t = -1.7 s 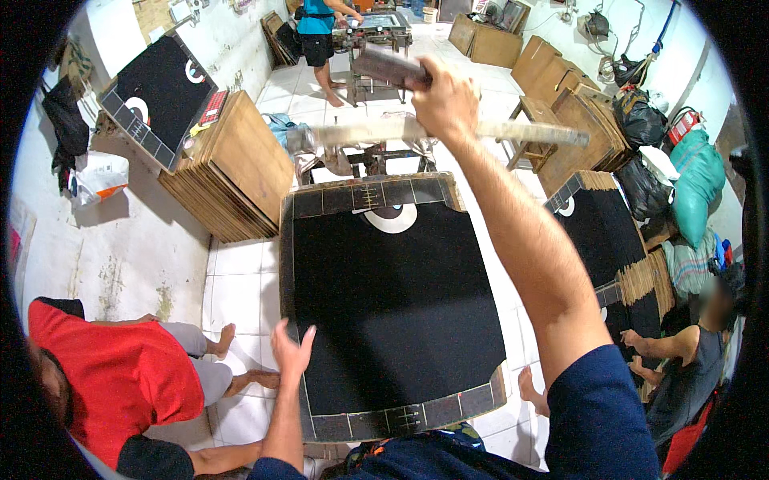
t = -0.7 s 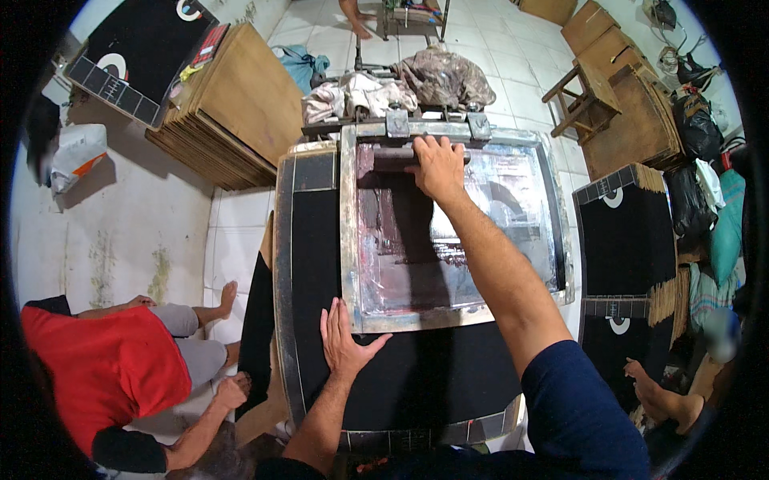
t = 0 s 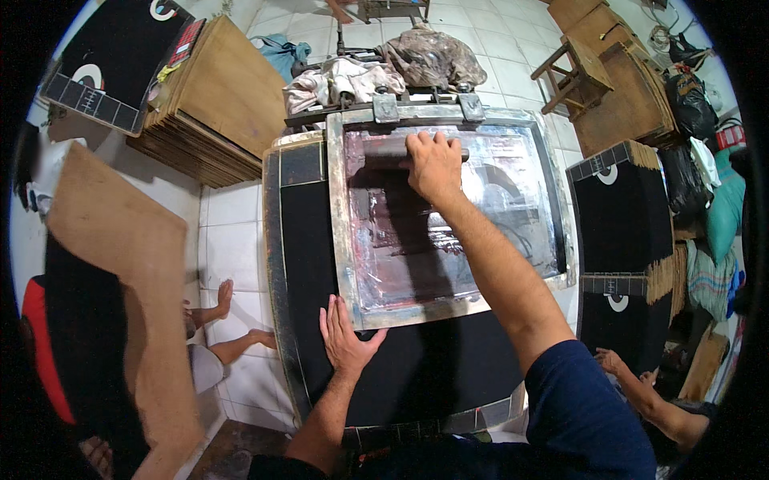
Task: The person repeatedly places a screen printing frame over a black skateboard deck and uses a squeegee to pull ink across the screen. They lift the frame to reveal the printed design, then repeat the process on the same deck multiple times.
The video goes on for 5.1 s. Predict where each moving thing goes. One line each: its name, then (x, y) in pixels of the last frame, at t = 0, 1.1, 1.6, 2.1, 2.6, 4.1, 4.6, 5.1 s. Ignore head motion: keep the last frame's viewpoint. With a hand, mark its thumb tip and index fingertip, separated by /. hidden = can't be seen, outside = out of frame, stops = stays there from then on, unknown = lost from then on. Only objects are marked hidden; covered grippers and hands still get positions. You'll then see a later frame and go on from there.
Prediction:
ink-stained squeegee: (416, 154) (429, 203) (412, 143) (436, 240) (522, 83) outside outside (501, 30)
screen printing frame: (445, 212) (446, 210) (445, 208) (456, 208) (491, 134) (492, 55) (492, 31) (486, 16)
board with black printed fabric: (118, 314) (118, 314) (118, 314) (118, 314) (118, 314) (414, 314) (407, 312) (404, 301)
left hand: (383, 327)/(340, 297) (390, 326)/(349, 303) (385, 325)/(347, 306) (385, 319)/(346, 299) (366, 266)/(238, 227) (293, 383)/(303, 395) (314, 406)/(299, 401) (309, 390)/(285, 388)
right hand: (412, 165)/(414, 150) (429, 212)/(425, 193) (414, 152)/(412, 134) (445, 252)/(436, 236) (541, 128)/(558, 86) outside unknown

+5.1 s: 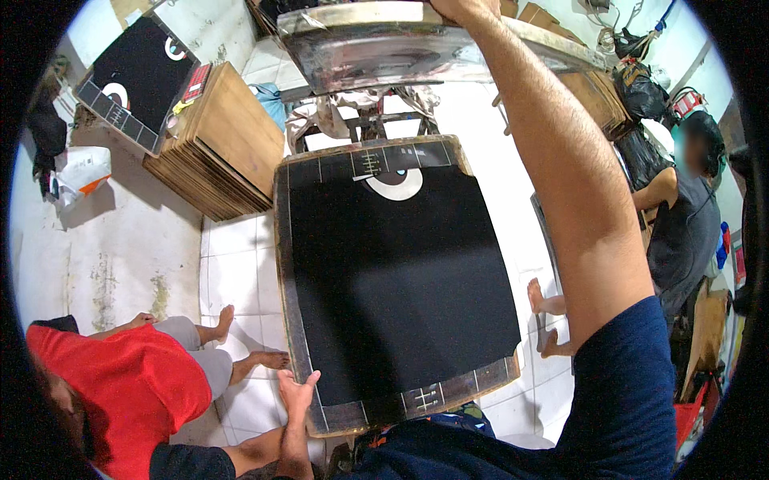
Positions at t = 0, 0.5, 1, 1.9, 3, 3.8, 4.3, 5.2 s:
ink-stained squeegee: (422, 54) (429, 112) (400, 179) (390, 154) (395, 181) (392, 176) (403, 211) (417, 35)
screen printing frame: (427, 50) (438, 139) (421, 197) (417, 199) (419, 201) (416, 200) (421, 198) (423, 102)
left hand: (316, 373)/(292, 375) (330, 261)/(323, 242) (372, 291)/(331, 278) (379, 300)/(337, 273) (368, 295)/(346, 279) (369, 299)/(351, 279) (370, 297)/(352, 275) (263, 259)/(215, 251)
right hand: outside (444, 129)/(443, 110) (404, 186)/(401, 175) (384, 163)/(388, 150) (401, 190)/(395, 177) (398, 178)/(393, 164) (412, 215)/(403, 204) (438, 56)/(440, 30)

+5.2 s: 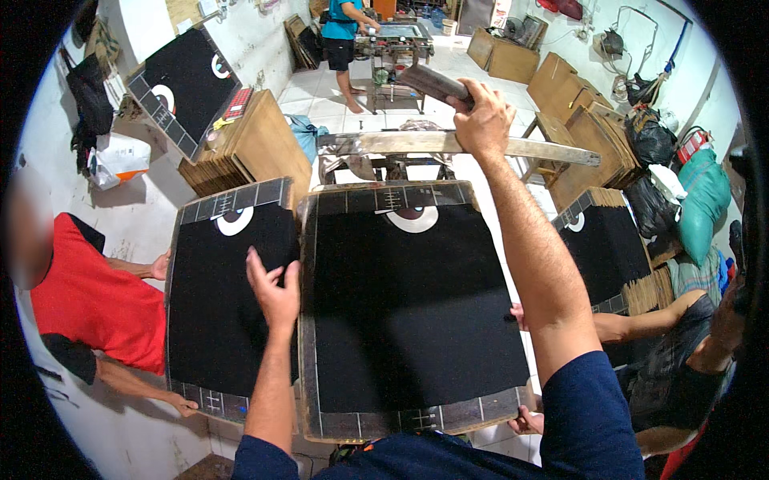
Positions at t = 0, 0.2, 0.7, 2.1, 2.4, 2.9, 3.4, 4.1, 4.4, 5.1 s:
ink-stained squeegee: (442, 86) (442, 75) (442, 75) (443, 67) (438, 56) (429, 40) (424, 27) (423, 33) (423, 35) (431, 66)
screen printing frame: (445, 146) (451, 136) (457, 134) (454, 113) (446, 106) (438, 102) (429, 87) (423, 83) (433, 94) (454, 128)
board with black printed fabric: (231, 300) (231, 300) (293, 313) (405, 317) (401, 317) (404, 309) (403, 300) stops
left hand: (291, 264)/(248, 249) (219, 308)/(204, 307) (194, 356)/(189, 358) (317, 380)/(298, 376) (316, 377)/(293, 370) (324, 353)/(297, 347) (415, 213)/(396, 192) (407, 201)/(388, 191) (394, 210)/(378, 198) (487, 260)/(482, 236)
right hand: (458, 105)/(461, 83) (458, 91)/(463, 69) (453, 84)/(463, 64) (447, 55)/(458, 42) (446, 50)/(458, 37) (441, 48)/(453, 30) (448, 27)/(445, 17) (441, 6)/outside (439, 37)/(443, 25) (442, 79)/(447, 59)

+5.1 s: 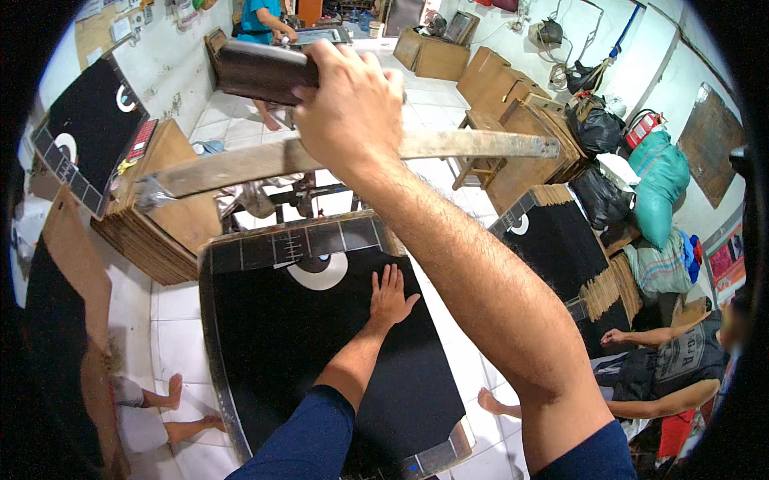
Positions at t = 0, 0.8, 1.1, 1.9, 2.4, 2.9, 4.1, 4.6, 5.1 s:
ink-stained squeegee: (288, 76) (289, 56) (289, 49) (323, 266) (319, 269) (311, 249) (315, 271) (324, 292) (337, 302)
screen printing frame: (342, 158) (317, 112) (318, 129) (346, 286) (346, 286) (346, 286) (346, 284) (350, 285) (353, 266)
left hand: (419, 298)/(410, 271) (447, 415)/(451, 389) (452, 408)/(453, 381) (304, 392)/(259, 375) (313, 397)/(265, 372) (311, 396)/(265, 372) (303, 390)/(275, 376) (303, 389)/(274, 374) (285, 363)/(228, 348)
right hand: (307, 92)/(314, 60) (315, 14)/outside (314, 39)/(323, 16) (334, 278)/(324, 263) (322, 276)/(316, 266) (313, 257)/(308, 244) (323, 272)/(317, 256) (333, 297)/(323, 286) (357, 320)/(350, 294)

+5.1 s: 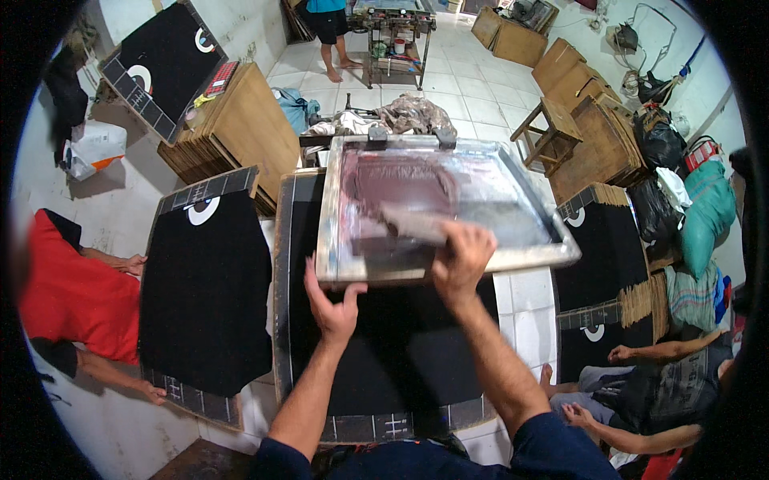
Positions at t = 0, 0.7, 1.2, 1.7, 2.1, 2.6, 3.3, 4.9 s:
ink-stained squeegee: (427, 228) (431, 41) (439, 44) (450, 69) (447, 72) (438, 55) (426, 34) (396, 234)
screen printing frame: (435, 208) (447, 120) (447, 106) (451, 104) (446, 107) (437, 88) (443, 107) (418, 232)
board with black printed fabric: (207, 294) (207, 294) (240, 304) (329, 311) (399, 317) (382, 316) (375, 314) (375, 314)
left hand: (358, 283)/(309, 259) (212, 310)/(211, 312) (162, 342)/(161, 346) (201, 344)/(212, 347) (270, 356)/(277, 368) (289, 374)/(271, 366) (293, 352)/(262, 340) (362, 328)/(323, 294)
right hand: (439, 249)/(441, 221) (449, 60)/(461, 35) (449, 55)/(464, 33) (446, 53)/(464, 36) (450, 56)/(466, 35) (451, 27)/(463, 11) (449, 50)/(455, 27) (398, 234)/(394, 225)

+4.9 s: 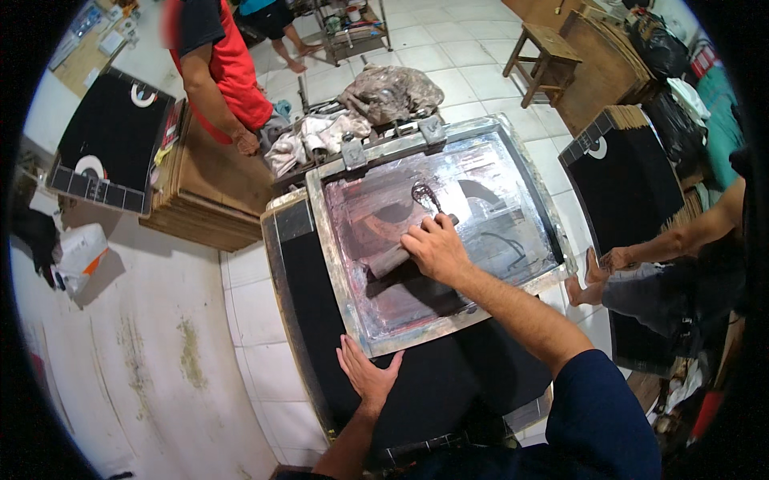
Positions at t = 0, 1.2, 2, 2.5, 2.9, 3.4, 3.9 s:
ink-stained squeegee: (408, 248) (400, 246) (401, 226) (404, 228) (413, 236) (435, 289) (418, 143)
screen printing frame: (435, 228) (435, 228) (435, 228) (435, 228) (435, 228) (443, 226) (443, 167)
right hand: (411, 247)/(403, 239) (404, 249)/(400, 238) (404, 231)/(401, 212) (409, 229)/(406, 214) (412, 242)/(410, 230) (449, 293)/(436, 286) (465, 171)/(452, 134)

